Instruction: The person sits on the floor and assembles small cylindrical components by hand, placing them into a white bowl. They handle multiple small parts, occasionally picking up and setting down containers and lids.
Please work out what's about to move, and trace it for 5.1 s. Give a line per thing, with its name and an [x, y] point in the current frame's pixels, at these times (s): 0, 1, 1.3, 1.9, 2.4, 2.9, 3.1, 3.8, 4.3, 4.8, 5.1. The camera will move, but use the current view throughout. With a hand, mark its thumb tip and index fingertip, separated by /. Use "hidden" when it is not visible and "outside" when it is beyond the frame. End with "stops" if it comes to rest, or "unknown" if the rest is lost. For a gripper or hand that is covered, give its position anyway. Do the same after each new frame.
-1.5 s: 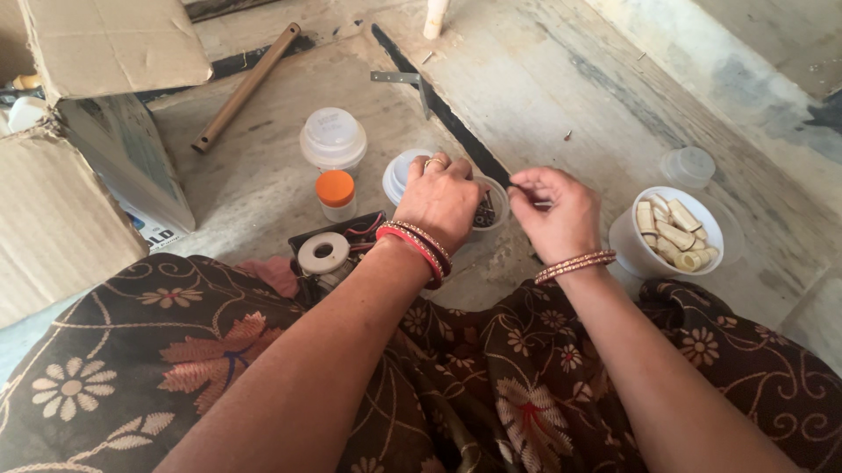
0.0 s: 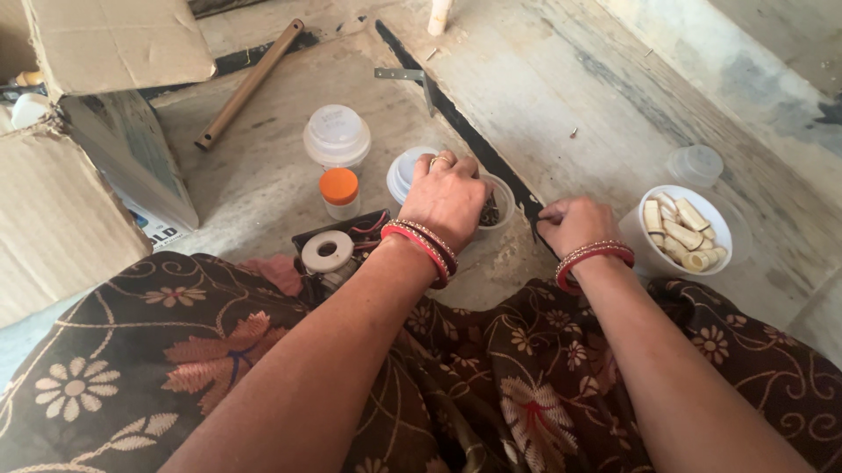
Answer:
small dark screw: [574, 133] [574, 133] [574, 133] [574, 133] [565, 135] [557, 137] [554, 138] hidden hidden hidden hidden
short metal bolt: hidden [532, 210] [517, 176] hidden hidden hidden hidden hidden hidden hidden hidden
left hand: [473, 199]/[482, 194] [475, 194]/[488, 186] [474, 193]/[490, 186] [479, 183]/[485, 173] [480, 146]/[498, 131] [487, 174]/[493, 132] [489, 173]/[489, 129] [543, 152]/[537, 127] [553, 163]/[554, 90] [568, 129]/[566, 77] [566, 130]/[561, 81]
right hand: [539, 226]/[541, 213] [534, 222]/[539, 209] [522, 181]/[521, 165] [517, 185]/[515, 165] [549, 156]/[557, 114] [567, 153]/[560, 155] [548, 142]/[550, 135] [580, 133]/[586, 102] [606, 123]/[615, 95] [610, 98]/[633, 51] [611, 99]/[632, 63]

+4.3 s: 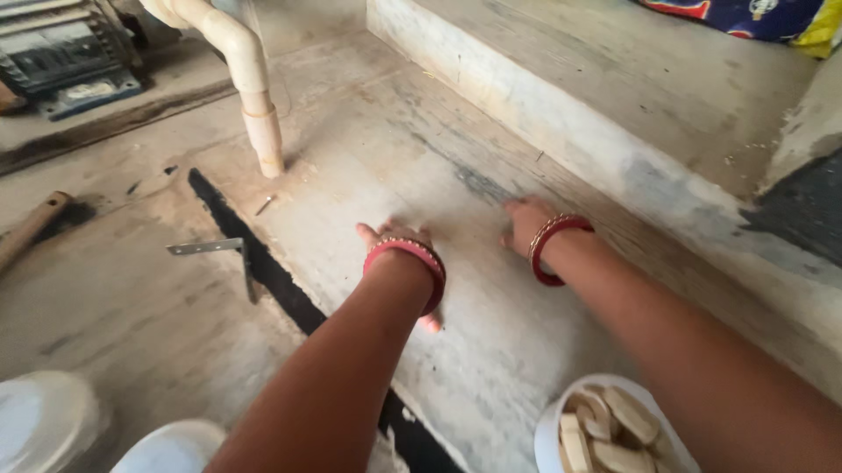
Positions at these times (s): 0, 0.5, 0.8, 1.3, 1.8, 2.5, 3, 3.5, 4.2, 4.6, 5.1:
metal L bracket: [234, 246] [234, 246] [234, 246] [234, 246] [234, 246] [234, 246] [234, 246] [234, 246] [234, 246] [234, 246] [187, 240]
left hand: [434, 332]/[422, 226] [448, 277]/[439, 202] [446, 279]/[434, 207] [451, 277]/[425, 201] [444, 278]/[431, 190] [295, 236]/[266, 194] [280, 305]/[288, 271] [241, 414]/[228, 400] [226, 374]/[247, 346] [135, 321]/[152, 310] [52, 279]/[75, 268]
right hand: [502, 241]/[505, 205] [502, 205]/[516, 149] [504, 205]/[519, 159] [510, 214]/[525, 150] [509, 212]/[520, 161] [386, 257]/[401, 245] [349, 287]/[360, 286] [310, 406]/[314, 403] [313, 348]/[289, 313] [245, 328]/[243, 271] [153, 267]/[211, 256]

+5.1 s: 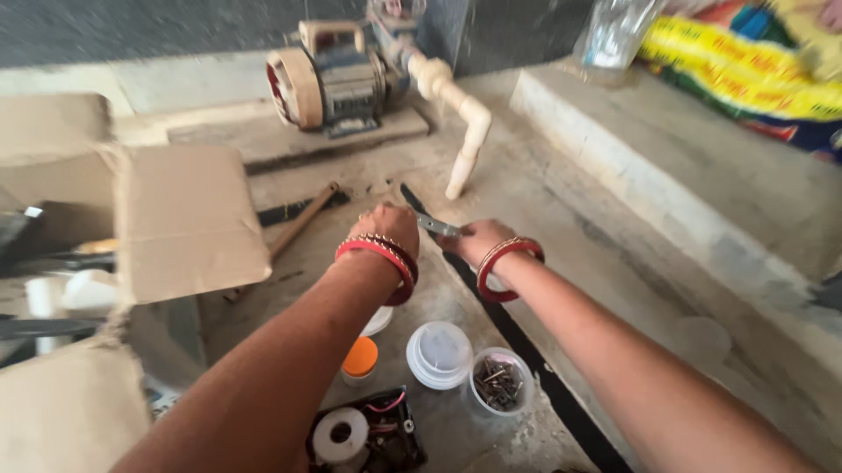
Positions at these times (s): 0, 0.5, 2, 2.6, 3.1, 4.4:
metal L bracket: [445, 230] [180, 146] [329, 250] hidden hidden hidden
wooden stick handle: [297, 225] [297, 225] [309, 215] [348, 209] [284, 127] [5, 360]
left hand: [400, 233]/[399, 231] [24, 50]/[31, 43] [302, 319]/[288, 290] [369, 261]/[361, 269] [352, 220]/[355, 245] [49, 312]/[112, 309]
right hand: [437, 240]/[455, 243] [148, 169]/[174, 142] [320, 260]/[313, 248] [342, 232]/[363, 248] [343, 218]/[328, 231] [289, 431]/[287, 357]

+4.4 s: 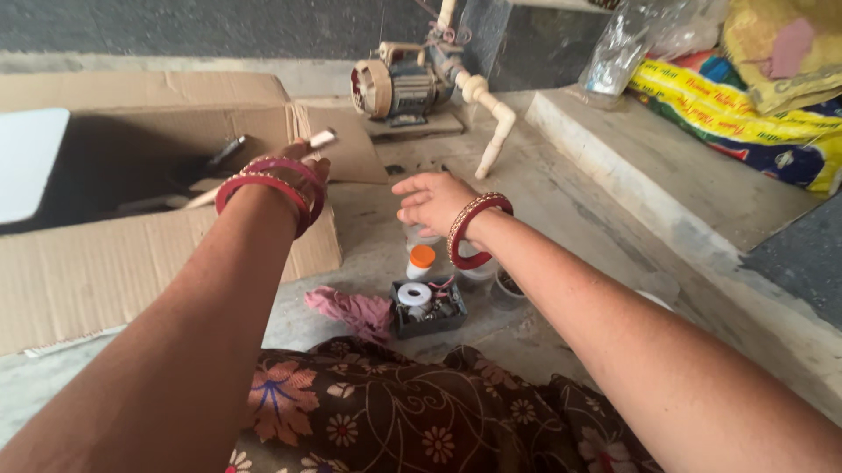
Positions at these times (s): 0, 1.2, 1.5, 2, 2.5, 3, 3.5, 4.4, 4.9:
white plastic bowl: [655, 301] [655, 301] [646, 319] [627, 312] [627, 313] [625, 317] [630, 311] [586, 305] [583, 296]
bunch of cream pipe fittings: hidden [654, 311] [651, 310] [638, 312] [626, 314] [612, 309] [629, 301] [615, 311] [606, 318]
left hand: [304, 136]/[315, 151] [469, 315]/[459, 268] [527, 328]/[531, 292] [530, 329]/[532, 324] [513, 315]/[514, 306] [525, 319]/[526, 314] [533, 336]/[525, 335] [533, 296]/[541, 284] [522, 288]/[522, 282]
right hand: [403, 217]/[397, 192] [540, 284]/[549, 287] [630, 346]/[639, 331] [599, 319]/[602, 308] [564, 328]/[561, 321] [607, 342]/[620, 317] [614, 330]/[610, 312] [619, 292]/[607, 295] [626, 292]/[617, 295]

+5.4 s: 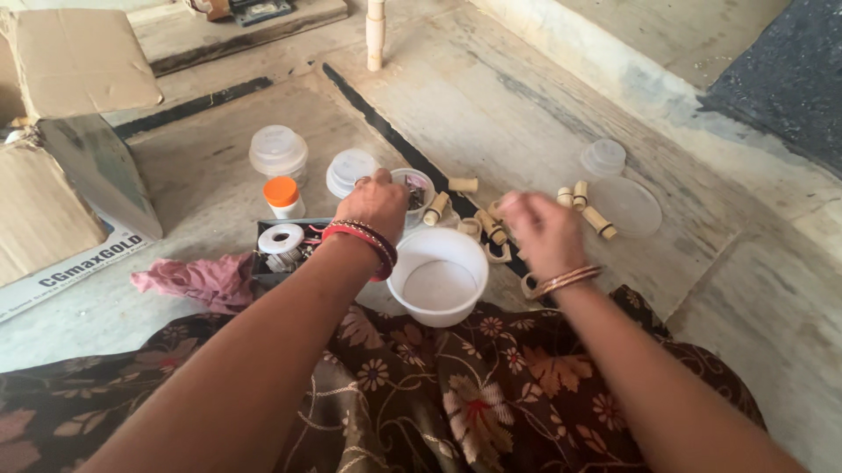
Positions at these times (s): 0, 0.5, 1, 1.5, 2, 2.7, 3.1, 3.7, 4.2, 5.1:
clear cup of nails: [414, 194] [414, 194] [414, 194] [413, 182] [412, 169] [247, 182] [266, 214] [289, 225] [284, 223] [262, 213]
small clear domed lid: [603, 158] [603, 158] [603, 158] [575, 169] [479, 135] [245, 179] [226, 202] [235, 219] [228, 205] [210, 198]
left hand: [389, 208]/[397, 201] [468, 207]/[476, 205] [476, 184]/[479, 174] [432, 229]/[398, 179] [420, 203]/[407, 149] [272, 208]/[243, 135] [294, 244]/[288, 190] [317, 254]/[298, 198] [307, 250]/[317, 219] [306, 248]/[293, 195]
right hand: [508, 200]/[506, 213] [562, 196]/[568, 174] [578, 175]/[616, 131] [571, 182]/[594, 151] [480, 146]/[494, 111] [267, 164]/[288, 131] [255, 206]/[271, 152] [251, 236]/[284, 173] [232, 205]/[274, 157] [222, 179]/[263, 172]

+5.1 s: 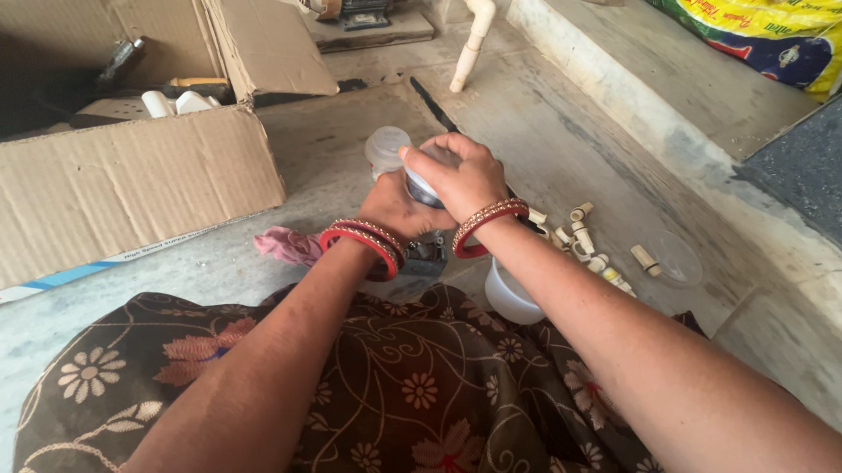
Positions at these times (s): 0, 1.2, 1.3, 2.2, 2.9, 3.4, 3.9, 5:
clear cup of nails: [424, 189] [426, 188] [425, 190] [424, 179] [428, 178] [435, 175] [449, 181] [462, 182]
small clear domed lid: [433, 167] [438, 167] [437, 169] [439, 173] [440, 169] [448, 165] [459, 167] [471, 168]
left hand: [460, 223]/[439, 180] [461, 221]/[439, 192] [463, 223]/[447, 181] [450, 218]/[432, 164] [446, 210]/[424, 159] [451, 207]/[432, 159] [471, 225]/[464, 174] [452, 155]/[437, 172]
right hand: [406, 156]/[424, 156] [413, 167]/[425, 156] [410, 163]/[425, 156] [414, 198]/[426, 141] [423, 201]/[434, 148] [430, 198]/[441, 147] [438, 200]/[442, 142] [446, 199]/[465, 134]

